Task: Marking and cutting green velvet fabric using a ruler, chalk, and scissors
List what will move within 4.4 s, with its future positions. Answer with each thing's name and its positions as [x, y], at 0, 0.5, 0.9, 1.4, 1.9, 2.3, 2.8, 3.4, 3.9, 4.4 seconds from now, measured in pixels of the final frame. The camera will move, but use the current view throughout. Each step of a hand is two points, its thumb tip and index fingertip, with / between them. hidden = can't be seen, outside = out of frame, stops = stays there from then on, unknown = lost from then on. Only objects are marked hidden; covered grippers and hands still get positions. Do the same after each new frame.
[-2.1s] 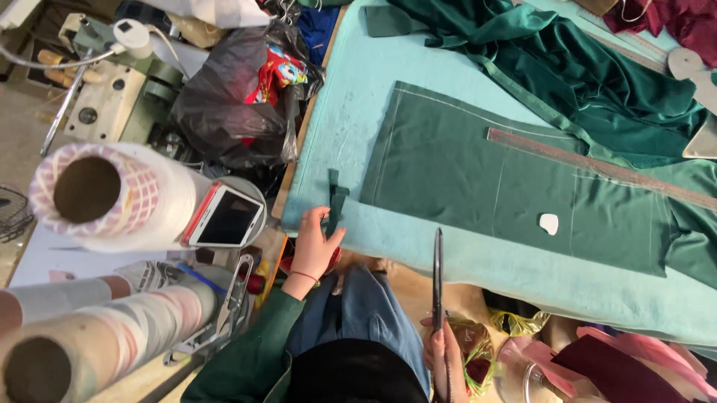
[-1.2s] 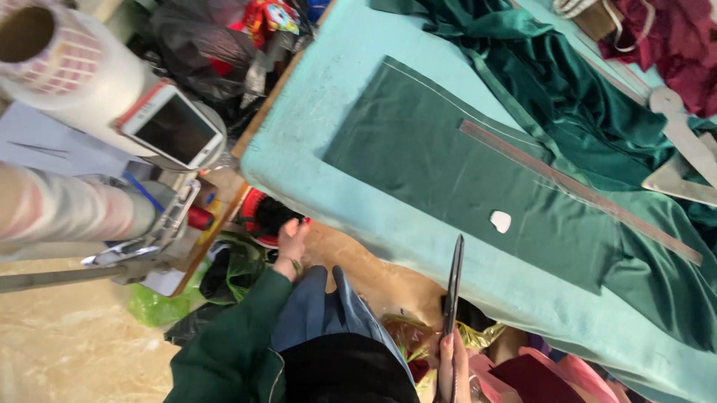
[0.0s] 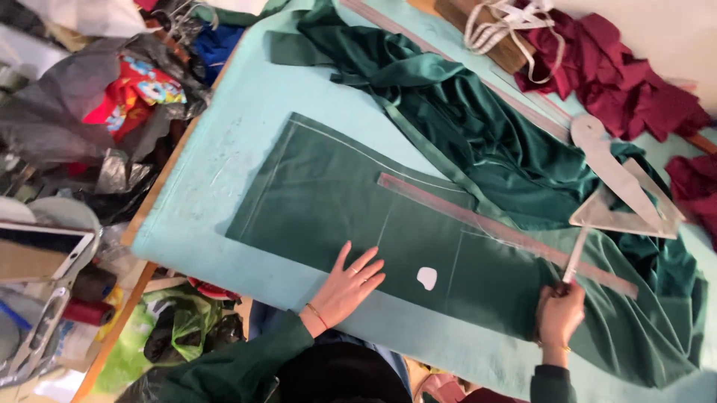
large tailor's scissors: [569, 274] [702, 278] [549, 332] [369, 368] [341, 357] [333, 342] [332, 348] [333, 333] [334, 326] [338, 308]
chalk-marked green fabric panel: [381, 229] [493, 259] [480, 255] stops
large green velvet fabric: [493, 151] [492, 142] [478, 153] stops
left hand: [366, 280]/[380, 276] [393, 329]/[402, 308] [368, 317]/[369, 281] [329, 282]/[337, 267] [329, 268]/[333, 265] [332, 270]/[333, 269] [337, 276]/[332, 272] [334, 276]/[333, 279] [340, 268]/[335, 260] [340, 257]/[338, 259]
right hand: [549, 288]/[564, 285] [692, 304]/[693, 299] [546, 334]/[532, 341] outside/[364, 400] [341, 387]/[321, 375] [329, 361]/[323, 338] [329, 359]/[316, 347] [328, 345]/[313, 344] [331, 336]/[317, 348] [336, 314]/[317, 322]

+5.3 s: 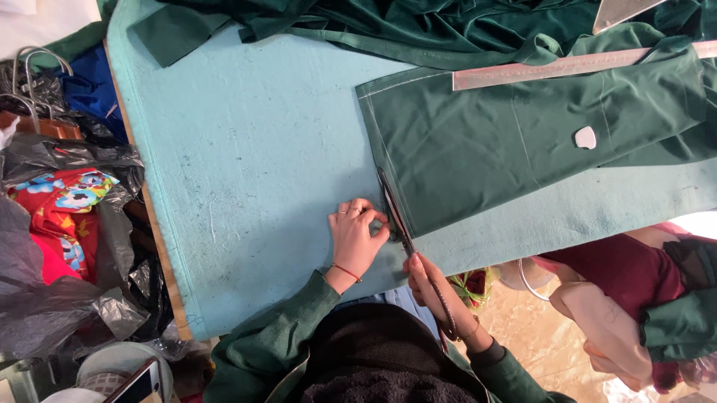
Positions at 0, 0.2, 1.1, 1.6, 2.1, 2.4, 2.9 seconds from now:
large tailor's scissors: [410, 249] [409, 246] [404, 224] [406, 226] [406, 233] [411, 285] [465, 337]
thin green fabric trimming: [388, 227] [387, 225] [388, 225] [388, 226] [388, 225] [353, 208] [295, 287]
left hand: [385, 229]/[381, 228] [385, 228]/[380, 229] [388, 229]/[382, 229] [388, 231]/[382, 230] [386, 230]/[382, 229] [353, 220]/[354, 218] [286, 288]/[289, 284]
right hand: [415, 255]/[401, 273] [413, 254]/[400, 273] [409, 226]/[393, 249] [413, 226]/[393, 249] [407, 229]/[395, 254] [415, 297]/[408, 310] [479, 338]/[453, 349]

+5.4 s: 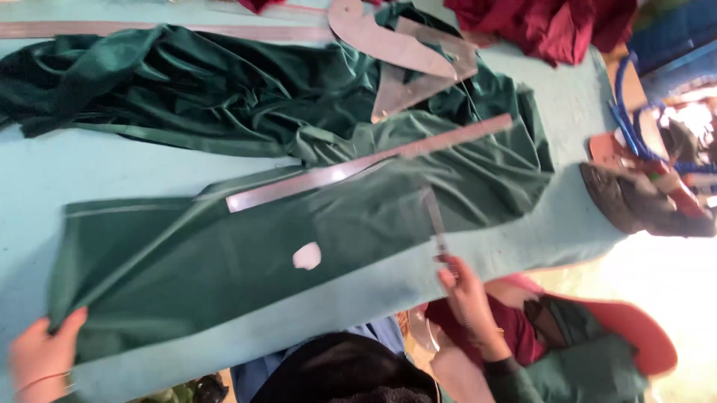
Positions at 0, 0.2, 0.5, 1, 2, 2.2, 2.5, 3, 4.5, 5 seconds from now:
large tailor's scissors: [441, 246] [532, 203] [559, 173] [550, 175] stops
chalk-marked green fabric panel: [235, 263] [198, 271] [286, 232] [297, 237] [309, 226] [307, 224] [241, 249] [259, 234] [473, 168] [571, 85]
white tailor's chalk: [307, 256] [307, 256] [307, 256] [307, 256] [307, 256] [307, 256] [307, 256] [277, 276] [565, 120] [582, 136]
straight metal ruler: [372, 162] [372, 162] [372, 162] [372, 162] [469, 123] stops
left hand: [85, 309]/[64, 339] [57, 310]/[33, 347] [288, 255]/[279, 238] [216, 269]/[184, 271] [326, 263]/[323, 267] [297, 266]/[293, 270] [129, 340]/[132, 338] [190, 278]/[148, 277] [434, 218]/[436, 201] [367, 220]/[354, 191]
right hand: [443, 270]/[439, 259] [515, 217]/[528, 216] [541, 187]/[562, 174] [449, 160]/[449, 142] [484, 152]/[489, 144] [413, 187]/[414, 180] [321, 247]/[317, 240] [276, 281]/[275, 264] [561, 139]/[553, 128] [579, 136]/[578, 145]

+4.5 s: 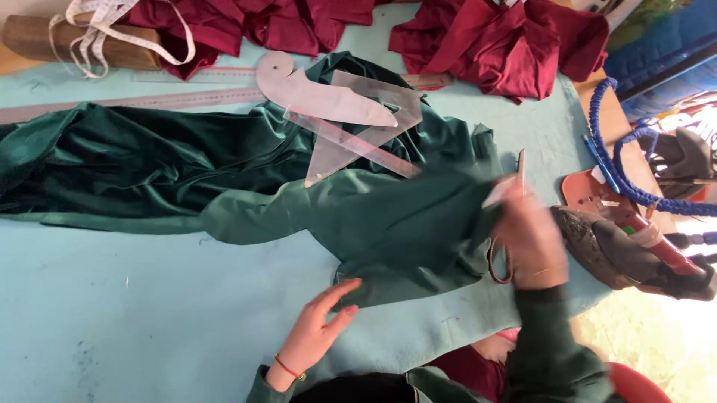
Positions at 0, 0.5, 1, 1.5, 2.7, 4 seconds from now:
chalk-marked green fabric panel: [431, 218] [533, 126] stops
white tailor's chalk: [496, 193] [527, 200] [528, 235] [529, 266] stops
straight metal ruler: [375, 153] [375, 153] [415, 177] [427, 193] [365, 185] [365, 185]
large green velvet fabric: [224, 168] [224, 168] [224, 168] [225, 199] [216, 214] [214, 206]
left hand: [354, 309]/[360, 284] [302, 295]/[286, 264] [230, 228]/[202, 205] [250, 304]/[232, 305] [313, 224]/[312, 204] [136, 249]/[162, 226]
right hand: [505, 204]/[496, 191] [533, 192]/[534, 201] [506, 236]/[519, 227] [382, 169]/[376, 137] [333, 219]/[320, 160] [469, 223]/[463, 214]

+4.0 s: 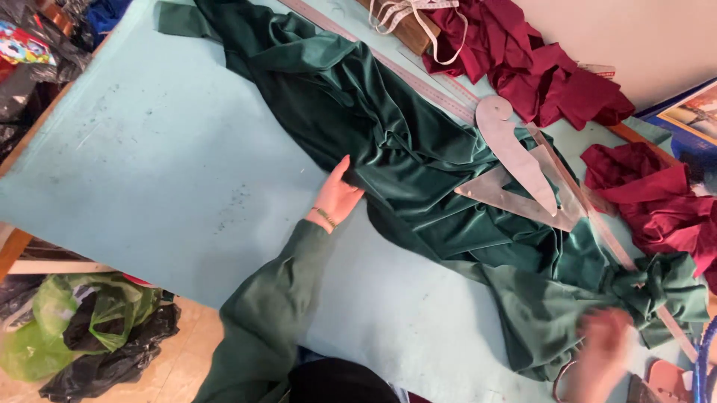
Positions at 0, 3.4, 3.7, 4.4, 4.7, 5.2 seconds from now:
large green velvet fabric: [403, 168] hidden [369, 58] [338, 116] [346, 123] [375, 138]

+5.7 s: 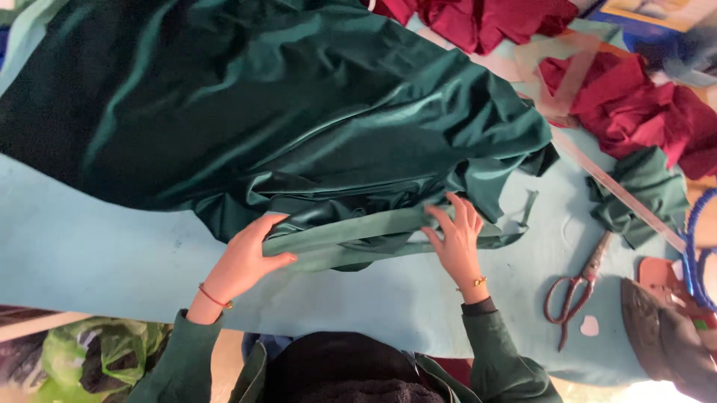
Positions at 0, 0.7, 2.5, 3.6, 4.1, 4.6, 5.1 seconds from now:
straight metal ruler: [618, 193] [618, 193] [532, 168] [411, 235] [413, 238] [443, 219] [587, 168]
large green velvet fabric: [291, 123] [287, 117] [320, 163] [327, 148] [317, 156] [313, 162] [305, 144]
left hand: [293, 260]/[288, 220] [82, 190]/[110, 148] [170, 285]/[178, 249] [176, 277]/[180, 243] [184, 275]/[182, 241] [168, 284]/[177, 246] [267, 237]/[263, 231]
right hand: [423, 229]/[428, 211] [618, 238]/[604, 199] [623, 238]/[622, 226] [439, 233]/[469, 238] [439, 237]/[466, 240] [486, 224]/[501, 227] [548, 216]/[584, 192]

